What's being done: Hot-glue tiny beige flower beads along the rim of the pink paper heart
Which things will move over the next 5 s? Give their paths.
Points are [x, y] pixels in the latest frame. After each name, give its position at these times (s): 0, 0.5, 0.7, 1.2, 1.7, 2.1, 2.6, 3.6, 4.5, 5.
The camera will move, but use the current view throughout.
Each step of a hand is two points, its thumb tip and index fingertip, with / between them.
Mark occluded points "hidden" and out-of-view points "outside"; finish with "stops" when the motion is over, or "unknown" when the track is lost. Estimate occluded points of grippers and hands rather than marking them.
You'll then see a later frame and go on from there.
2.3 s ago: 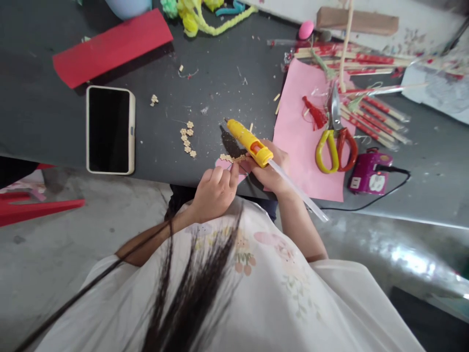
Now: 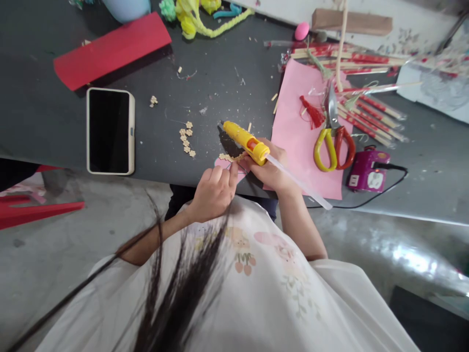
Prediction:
yellow hot glue gun: [247, 144] [246, 144] [247, 144] [281, 136] [289, 156] [285, 157] [281, 155] [282, 153] [295, 139] [262, 136]
right hand: [245, 157]/[244, 146] [243, 159]/[243, 146] [244, 159]/[244, 147] [263, 155]/[264, 156] [283, 170]/[292, 186] [279, 171]/[288, 186] [276, 169]/[287, 183] [277, 167]/[287, 183] [266, 168]/[281, 167] [245, 156]/[251, 149]

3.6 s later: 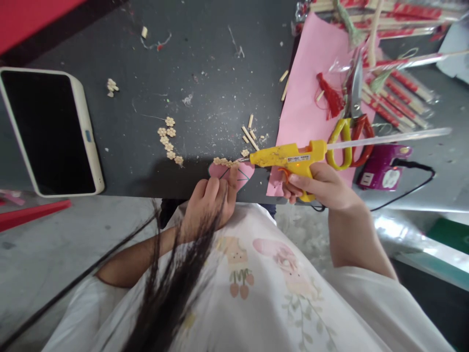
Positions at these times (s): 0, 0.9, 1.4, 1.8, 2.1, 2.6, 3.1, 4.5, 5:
yellow hot glue gun: [292, 157] [310, 139] [266, 132] [260, 137] [257, 140] [258, 141] [253, 142] hidden [254, 140]
beige flower bead: [245, 153] [245, 153] [245, 153] [240, 159] stops
right hand: [287, 178]/[297, 192] [272, 175]/[289, 172] [245, 158]/[252, 148] unknown

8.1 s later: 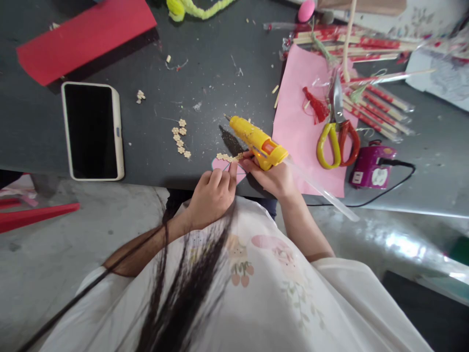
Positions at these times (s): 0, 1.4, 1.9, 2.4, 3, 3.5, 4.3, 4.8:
yellow hot glue gun: [259, 143] [265, 137] [267, 136] [267, 135] [270, 133] [272, 134] [286, 141] [287, 141]
left hand: [229, 182]/[235, 167] [228, 181]/[234, 163] [231, 175]/[235, 162] [228, 161]/[231, 163] [229, 156]/[234, 159] [232, 177]/[224, 185] [166, 148]/[172, 143] [172, 120]/[183, 124]
right hand: [243, 160]/[244, 155] [247, 157]/[247, 154] [247, 156]/[250, 154] [247, 157]/[250, 156] [249, 158]/[253, 156] [248, 157]/[255, 158] [253, 162]/[265, 163] [255, 161]/[265, 164]

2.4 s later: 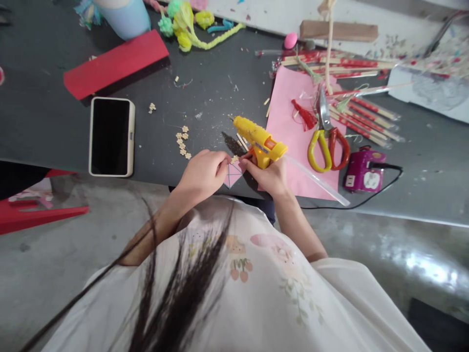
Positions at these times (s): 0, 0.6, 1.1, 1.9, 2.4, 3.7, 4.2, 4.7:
yellow hot glue gun: [259, 140] [261, 138] [263, 139] [274, 144] [275, 144] [253, 109] [255, 107] [261, 109]
beige flower bead: hidden hidden hidden [184, 131] [183, 128] [221, 147] [223, 143] [227, 142]
left hand: [224, 163]/[228, 165] [220, 153]/[224, 156] [223, 172]/[217, 180] [170, 150]/[176, 146] [176, 127]/[186, 131] [220, 147]/[218, 147] [217, 144]/[224, 137] [183, 95]/[182, 100]
right hand: [242, 160]/[245, 160] [244, 160]/[248, 159] [243, 159]/[249, 160] [247, 163]/[258, 165] [248, 163]/[257, 165] [220, 148]/[235, 133] [218, 141]/[239, 130] [225, 142]/[242, 131]

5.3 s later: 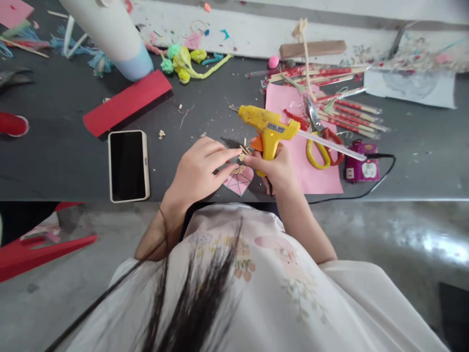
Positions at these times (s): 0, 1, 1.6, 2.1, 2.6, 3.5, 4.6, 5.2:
yellow hot glue gun: [269, 125] [281, 128] [281, 132] [277, 136] [272, 140] [229, 134] [239, 123] [264, 112]
beige flower bead: [242, 156] [249, 158] [252, 163] [250, 167] [248, 169] [215, 165] [205, 164] hidden
beige flower bead: hidden hidden hidden hidden hidden [195, 155] [199, 141] [220, 150]
left hand: [236, 163]/[241, 153] [249, 161]/[244, 162] [247, 168]/[249, 166] [254, 168]/[248, 170] [249, 170]/[245, 173] [179, 166]/[178, 171] [201, 139]/[201, 146] [223, 144]/[222, 159]
right hand: [240, 156]/[252, 144] [252, 159]/[261, 146] [250, 163]/[263, 149] [248, 167]/[260, 154] [244, 169]/[257, 157] [219, 163]/[225, 154] [218, 154]/[224, 145] [226, 152]/[237, 135]

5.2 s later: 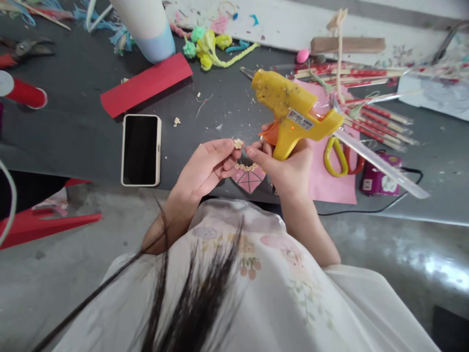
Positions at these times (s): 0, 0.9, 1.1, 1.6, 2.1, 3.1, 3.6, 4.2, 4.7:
yellow hot glue gun: [293, 108] [299, 116] [296, 117] [294, 120] [293, 123] [292, 124] [297, 124] [287, 144] [279, 149]
beige flower bead: [238, 144] [252, 156] [253, 157] [254, 156] [255, 159] [258, 160] [260, 158] [264, 165] hidden
left hand: [243, 137]/[238, 154] [259, 155]/[247, 150] [258, 156]/[247, 150] [261, 160]/[247, 151] [259, 164]/[258, 155] [257, 162]/[260, 158] [258, 161]/[262, 156] [230, 172]/[241, 168] [249, 180]/[256, 174]
right hand: [245, 146]/[258, 130] [254, 151]/[270, 136] [253, 153]/[269, 138] [253, 153]/[268, 139] [256, 155]/[269, 141] [258, 159]/[269, 144] [259, 156]/[273, 144] [268, 166]/[274, 160] [262, 166]/[271, 163]

